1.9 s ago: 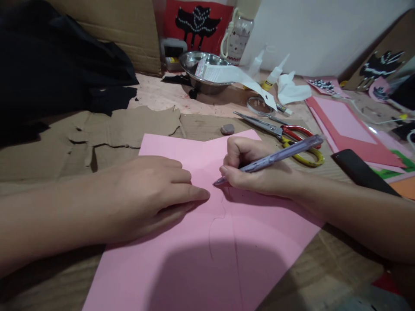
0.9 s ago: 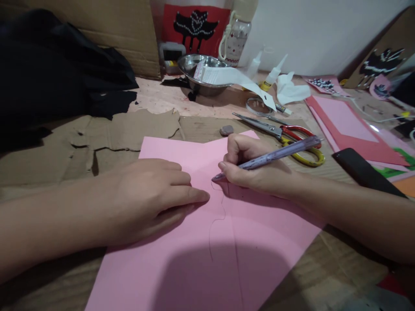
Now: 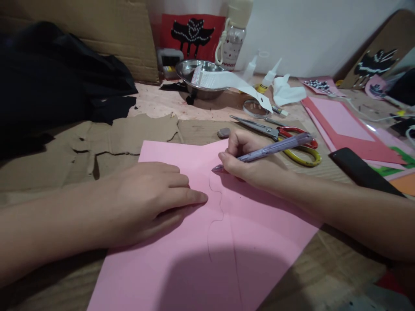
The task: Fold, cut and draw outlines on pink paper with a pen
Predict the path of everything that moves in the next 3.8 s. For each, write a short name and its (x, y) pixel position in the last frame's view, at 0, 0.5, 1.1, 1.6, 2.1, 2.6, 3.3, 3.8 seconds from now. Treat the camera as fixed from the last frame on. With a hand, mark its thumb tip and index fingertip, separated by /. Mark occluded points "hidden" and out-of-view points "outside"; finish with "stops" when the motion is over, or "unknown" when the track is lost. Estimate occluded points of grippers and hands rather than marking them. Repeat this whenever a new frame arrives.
purple pen: (262, 153) (263, 150) (282, 128) (307, 125) (309, 120) (307, 121) stops
small folded pink paper: (177, 220) (177, 220) (174, 184) (201, 112) (214, 116) (215, 118) (210, 127) (210, 127)
left hand: (194, 199)/(205, 204) (191, 195)/(199, 193) (174, 151)/(163, 152) (155, 90)/(159, 107) (171, 111)/(161, 136) (171, 120)/(156, 141) (170, 117)/(157, 130) (171, 117)/(158, 128)
right hand: (212, 158)/(236, 159) (215, 153)/(235, 156) (251, 97)/(233, 113) (257, 92)/(252, 107) (266, 88)/(264, 113) (271, 88)/(257, 108) (267, 93)/(249, 104) (266, 92)/(253, 112)

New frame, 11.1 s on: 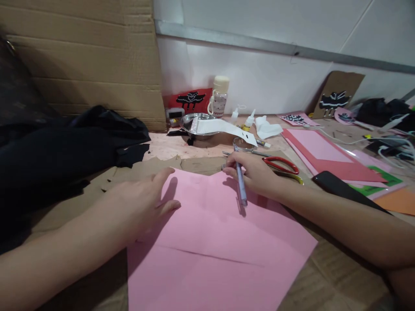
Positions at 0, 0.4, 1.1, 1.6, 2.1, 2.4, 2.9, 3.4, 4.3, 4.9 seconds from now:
purple pen: (241, 181) (262, 170) (251, 193) (246, 183) (258, 221) (247, 227) (242, 194) (250, 195) stops
small folded pink paper: (206, 212) (186, 214) (181, 228) (175, 222) stops
small gray eraser: hidden hidden (220, 169) (218, 191) (217, 210) (214, 213) (217, 186) stops
left hand: (171, 198)/(166, 174) (166, 169)/(176, 160) (188, 222)/(183, 226) (194, 217)/(197, 225) (188, 223)/(204, 223) (183, 223)/(202, 226) (177, 224)/(207, 222) (172, 224)/(205, 228) (175, 218)/(205, 225) (173, 220)/(203, 226)
right hand: (224, 169)/(230, 171) (231, 160)/(218, 178) (215, 190)/(217, 196) (221, 174)/(220, 172) (226, 204)/(219, 216) (220, 211)/(221, 224) (220, 187)/(218, 189) (212, 200)/(227, 200) (211, 198)/(226, 199) (212, 197)/(226, 198)

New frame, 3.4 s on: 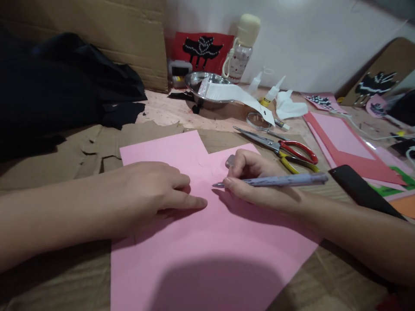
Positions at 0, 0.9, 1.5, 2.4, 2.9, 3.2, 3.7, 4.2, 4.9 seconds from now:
left hand: (166, 199)/(203, 208) (170, 194)/(204, 205) (169, 195)/(202, 206) (172, 195)/(202, 208) (171, 196)/(204, 208) (172, 196)/(203, 208) (176, 196)/(204, 206) (176, 195)/(205, 207) (190, 202)/(205, 208)

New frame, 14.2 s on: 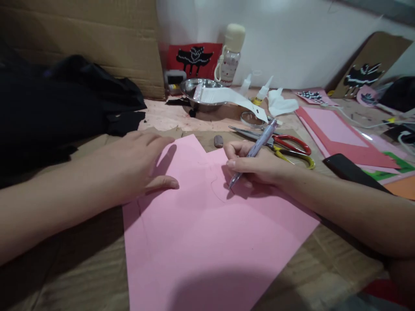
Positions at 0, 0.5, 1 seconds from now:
purple pen: (254, 152) (260, 147) (267, 138)
small folded pink paper: (185, 200) (191, 209) (191, 177)
left hand: (181, 175)/(175, 137) (181, 175)/(178, 132) (177, 153)/(174, 146)
right hand: (220, 164)/(239, 165) (222, 149)/(233, 158) (243, 116)/(224, 132)

